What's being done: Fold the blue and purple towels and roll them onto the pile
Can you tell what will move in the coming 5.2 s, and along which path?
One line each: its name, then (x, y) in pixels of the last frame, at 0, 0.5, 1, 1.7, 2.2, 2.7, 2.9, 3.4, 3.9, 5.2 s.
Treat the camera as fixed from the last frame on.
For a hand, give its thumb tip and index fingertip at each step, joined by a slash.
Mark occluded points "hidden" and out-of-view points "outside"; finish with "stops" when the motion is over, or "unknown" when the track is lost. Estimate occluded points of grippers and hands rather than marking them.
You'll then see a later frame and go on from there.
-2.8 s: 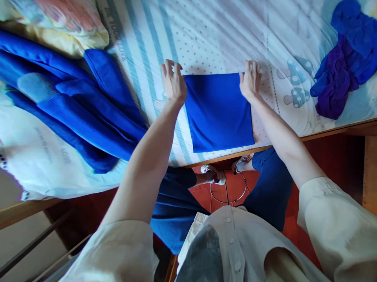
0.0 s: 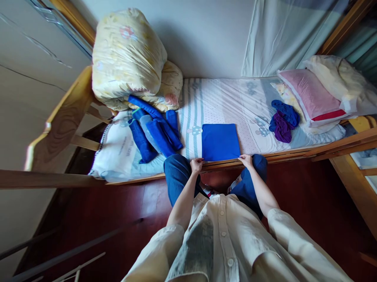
left hand: (203, 160)/(203, 159) (203, 157)/(202, 156) (202, 153)/(201, 154) (206, 157)/(203, 157) (203, 155)/(202, 158) (202, 154)/(201, 157) (201, 154)/(201, 157) (200, 154)/(201, 157) (200, 153)/(200, 155) (204, 160)/(208, 153)
right hand: (237, 157)/(238, 157) (239, 157)/(239, 156) (237, 152)/(239, 152) (238, 153)/(238, 154) (237, 152)/(237, 155) (238, 151)/(238, 153) (239, 150)/(239, 152) (238, 150)/(238, 152) (238, 149)/(238, 150) (237, 155)/(233, 150)

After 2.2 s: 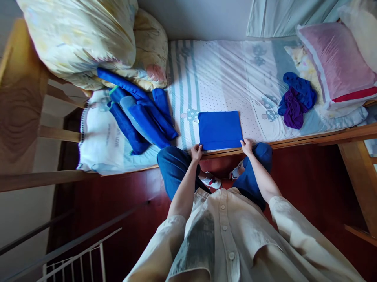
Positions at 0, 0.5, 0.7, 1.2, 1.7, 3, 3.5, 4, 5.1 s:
left hand: (202, 143)/(201, 146) (201, 142)/(200, 146) (200, 143)/(200, 146) (199, 142)/(200, 145) (198, 141)/(199, 144) (203, 148)/(208, 141) (201, 149)/(205, 144) (202, 145)/(202, 142) (199, 141)/(200, 145)

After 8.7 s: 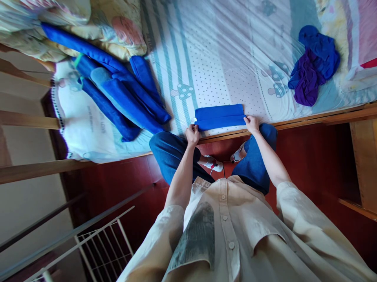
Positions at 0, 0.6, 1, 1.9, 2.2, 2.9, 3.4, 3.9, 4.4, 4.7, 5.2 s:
left hand: (195, 124)/(197, 125) (195, 123)/(197, 126) (195, 124)/(197, 127) (204, 131)/(201, 119) (199, 132)/(202, 120) (195, 122)/(194, 119) (194, 123)/(194, 123) (195, 124)/(195, 124) (192, 122)/(192, 120) unknown
right hand: (243, 117)/(243, 119) (243, 116)/(244, 121) (243, 117)/(244, 121) (238, 125)/(239, 115) (244, 123)/(239, 114) (241, 116)/(241, 119) (241, 117)/(241, 121) (242, 117)/(241, 120) (242, 110)/(239, 107) (211, 128)/(206, 113) (208, 127)/(204, 117)

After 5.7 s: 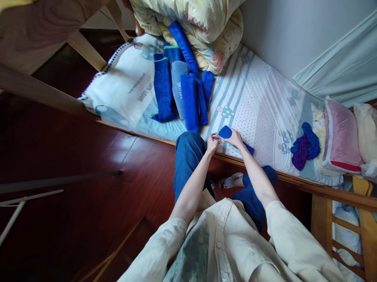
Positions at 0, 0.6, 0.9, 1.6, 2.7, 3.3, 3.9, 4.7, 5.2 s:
blue square towel: (234, 139) (225, 106) (224, 105) (223, 105) (216, 101) (218, 96) (211, 99) stops
purple towel: (300, 154) (300, 154) (300, 154) (300, 154) (300, 154) (300, 154) (301, 154) (318, 171) (283, 173)
left hand: (218, 141)/(217, 134) (224, 126)/(220, 120) (224, 122)/(219, 115) (225, 122)/(218, 112) (221, 134)/(224, 128) (223, 118)/(217, 108) (215, 144)/(218, 134) (258, 178)/(264, 169) (244, 189)/(246, 190)
right hand: (224, 139)/(227, 131) (218, 100)/(228, 99) (217, 98)/(227, 98) (215, 100)/(223, 97) (265, 172)/(266, 167) (284, 174)/(285, 171) (290, 162)/(288, 161) (270, 184)/(270, 173) (259, 181)/(259, 171)

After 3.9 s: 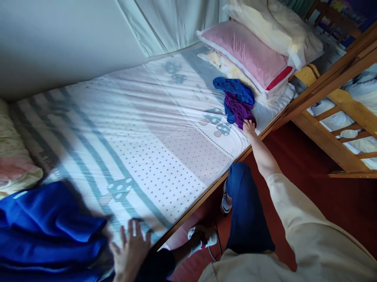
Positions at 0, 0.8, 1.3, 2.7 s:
purple towel: (240, 111) (234, 166) (220, 194) outside
left hand: (146, 232)/(140, 215) (210, 227)/(204, 212) (205, 269)/(212, 257) outside
right hand: (242, 127)/(240, 127) (219, 232)/(208, 219) (224, 205)/(215, 195) outside

